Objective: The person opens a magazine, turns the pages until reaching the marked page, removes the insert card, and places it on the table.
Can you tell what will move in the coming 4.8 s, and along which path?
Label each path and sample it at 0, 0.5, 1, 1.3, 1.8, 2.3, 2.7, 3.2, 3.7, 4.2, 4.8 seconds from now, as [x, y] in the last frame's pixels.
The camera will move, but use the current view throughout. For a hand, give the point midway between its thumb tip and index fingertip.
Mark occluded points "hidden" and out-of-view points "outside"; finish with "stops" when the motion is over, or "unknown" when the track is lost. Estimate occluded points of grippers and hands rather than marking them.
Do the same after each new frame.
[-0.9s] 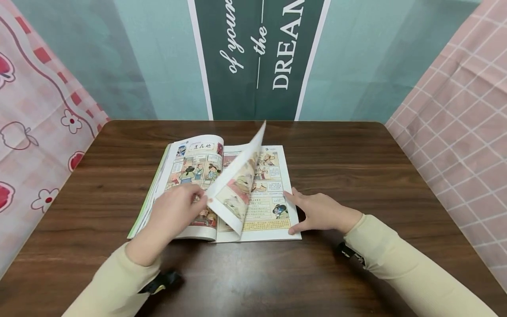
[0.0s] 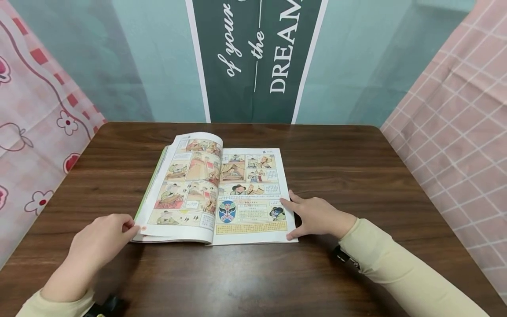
left hand: [138, 232] [162, 220] [244, 217] [280, 206] [255, 207] [182, 215] [149, 225] [138, 238] [152, 222] [213, 215] [287, 215]
right hand: [289, 221] [291, 207] [290, 203] [289, 203] [291, 197] [290, 219] [289, 222] [289, 221] [292, 207] stops

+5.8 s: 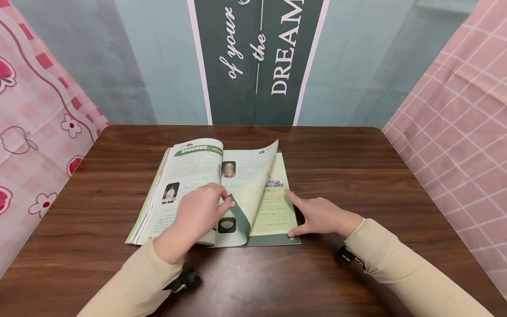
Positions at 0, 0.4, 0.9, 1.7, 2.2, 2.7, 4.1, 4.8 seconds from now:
left hand: [231, 204] [184, 210] [146, 230] [158, 222] [251, 207] [287, 206] [185, 211] [148, 231]

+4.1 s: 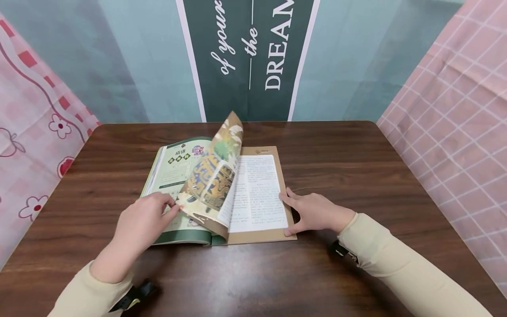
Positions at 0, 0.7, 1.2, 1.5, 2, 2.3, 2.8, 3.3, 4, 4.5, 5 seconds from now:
left hand: [179, 211] [142, 232] [137, 238] [141, 235] [165, 215] [215, 209] [275, 207] [289, 208] [267, 201] [210, 198] [155, 215]
right hand: [288, 216] [288, 219] [288, 218] [286, 214] [290, 204] [289, 202] [287, 205] [288, 206] [286, 196] [288, 208] [287, 213]

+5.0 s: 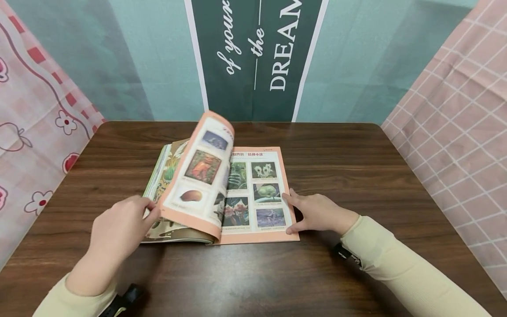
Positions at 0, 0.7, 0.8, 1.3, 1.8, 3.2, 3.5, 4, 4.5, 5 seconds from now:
left hand: [159, 213] [141, 234] [143, 229] [226, 213] [296, 212] [139, 226] [135, 238] [137, 240] [154, 230] [203, 215]

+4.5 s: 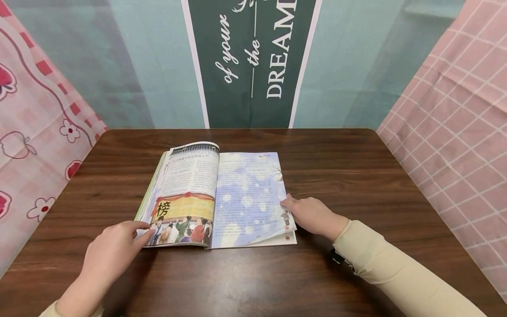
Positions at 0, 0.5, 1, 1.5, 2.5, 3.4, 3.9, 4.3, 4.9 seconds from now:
left hand: [154, 233] [202, 217] [276, 202] [263, 197] [165, 212] [143, 235] [191, 222] [222, 224] [281, 205]
right hand: [292, 209] [288, 208] [288, 208] [287, 197] [288, 221] [288, 222] [290, 210] stops

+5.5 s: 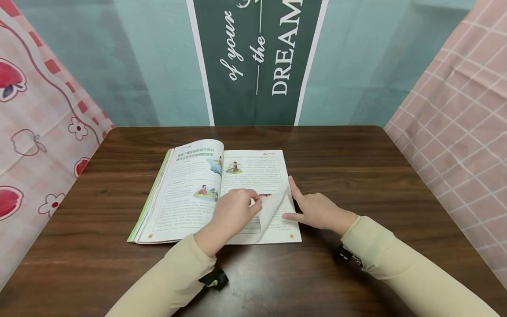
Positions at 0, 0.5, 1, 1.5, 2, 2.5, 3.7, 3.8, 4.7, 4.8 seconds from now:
left hand: [264, 203] [184, 210] [147, 234] [141, 226] [211, 213] [276, 207] [204, 205] [195, 206] [162, 215] [158, 217]
right hand: [292, 199] [293, 218] [294, 223] [295, 207] [294, 207] [294, 207] [291, 219] [292, 220] [292, 217] [291, 216]

